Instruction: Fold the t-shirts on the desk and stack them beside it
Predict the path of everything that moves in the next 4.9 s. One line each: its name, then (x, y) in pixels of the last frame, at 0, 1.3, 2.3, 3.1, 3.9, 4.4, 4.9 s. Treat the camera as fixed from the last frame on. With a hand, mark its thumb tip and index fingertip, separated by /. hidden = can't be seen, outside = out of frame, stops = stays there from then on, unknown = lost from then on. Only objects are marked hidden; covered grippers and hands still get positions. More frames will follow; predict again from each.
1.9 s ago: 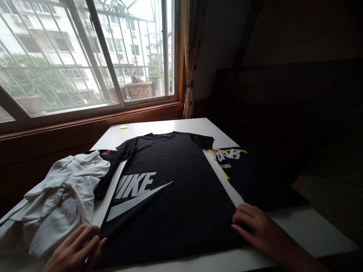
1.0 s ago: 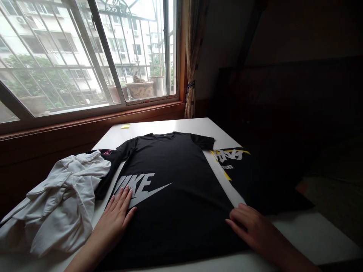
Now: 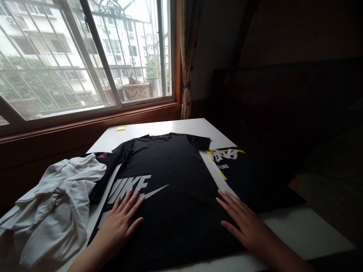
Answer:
left hand: (141, 218)/(146, 198) (155, 259)/(154, 267) (143, 249)/(147, 256) (117, 208)/(121, 198) (116, 203)/(117, 206) (115, 202)/(117, 207) unknown
right hand: (223, 222)/(216, 199) (227, 226)/(218, 209) (237, 238)/(222, 233) (248, 241)/(231, 237) (254, 234)/(239, 230) stops

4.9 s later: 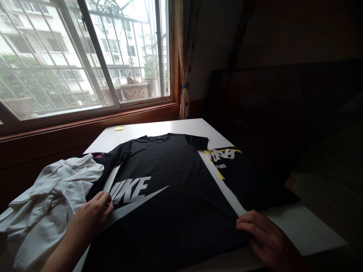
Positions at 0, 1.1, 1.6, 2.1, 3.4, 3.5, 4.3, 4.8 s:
right hand: (252, 231)/(238, 229) (256, 241)/(228, 224) (246, 248)/(228, 235) (228, 218)/(218, 200) (207, 204)/(202, 184) (198, 197)/(196, 178) (193, 185)/(193, 170) (189, 180)/(190, 167)

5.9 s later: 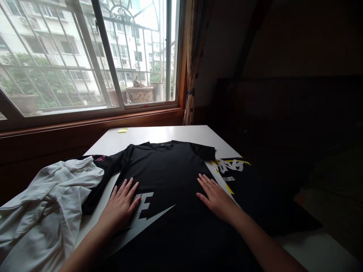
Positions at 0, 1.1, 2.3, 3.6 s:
left hand: (139, 198)/(138, 183) (138, 201)/(139, 185) (138, 202)/(139, 188) (141, 207)/(142, 189)

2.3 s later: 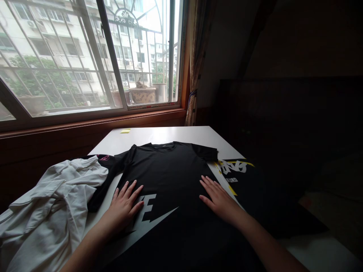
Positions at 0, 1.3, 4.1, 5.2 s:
black Nike t-shirt: (172, 204) (172, 204) (170, 222) (171, 219)
left hand: (142, 201)/(142, 187) (145, 206)/(146, 188) (155, 190)/(151, 176) (154, 191)/(152, 177)

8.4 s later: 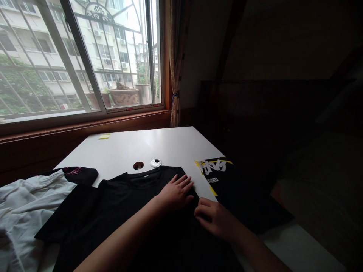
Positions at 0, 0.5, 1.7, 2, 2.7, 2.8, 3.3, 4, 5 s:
black Nike t-shirt: (153, 230) (154, 232) (156, 233) (155, 235) (152, 239) (152, 239) (152, 239) (155, 234) (152, 238)
right hand: (200, 218)/(198, 220) (197, 213)/(203, 222) (199, 212)/(209, 223) (201, 214)/(210, 225) (171, 188)/(171, 175) (170, 186)/(171, 172) (175, 181)/(175, 168) stops

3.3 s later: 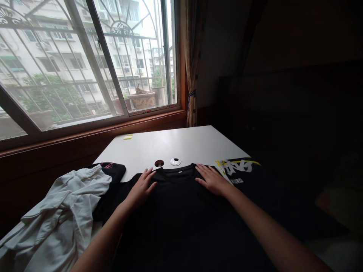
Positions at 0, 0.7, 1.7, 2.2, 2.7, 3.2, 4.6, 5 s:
left hand: (155, 183)/(156, 172) (117, 185)/(121, 173) (131, 186)/(135, 173) (129, 226)/(129, 210) (128, 219)/(131, 217) (121, 223)/(128, 225) (132, 231)/(143, 222) (133, 228)/(144, 221)
right hand: (196, 179)/(195, 167) (198, 179)/(196, 168) (198, 178)/(195, 168) (199, 177)/(196, 168) (157, 175)/(157, 171) (146, 174)/(144, 169) (141, 187)/(139, 180) (180, 185)/(176, 174)

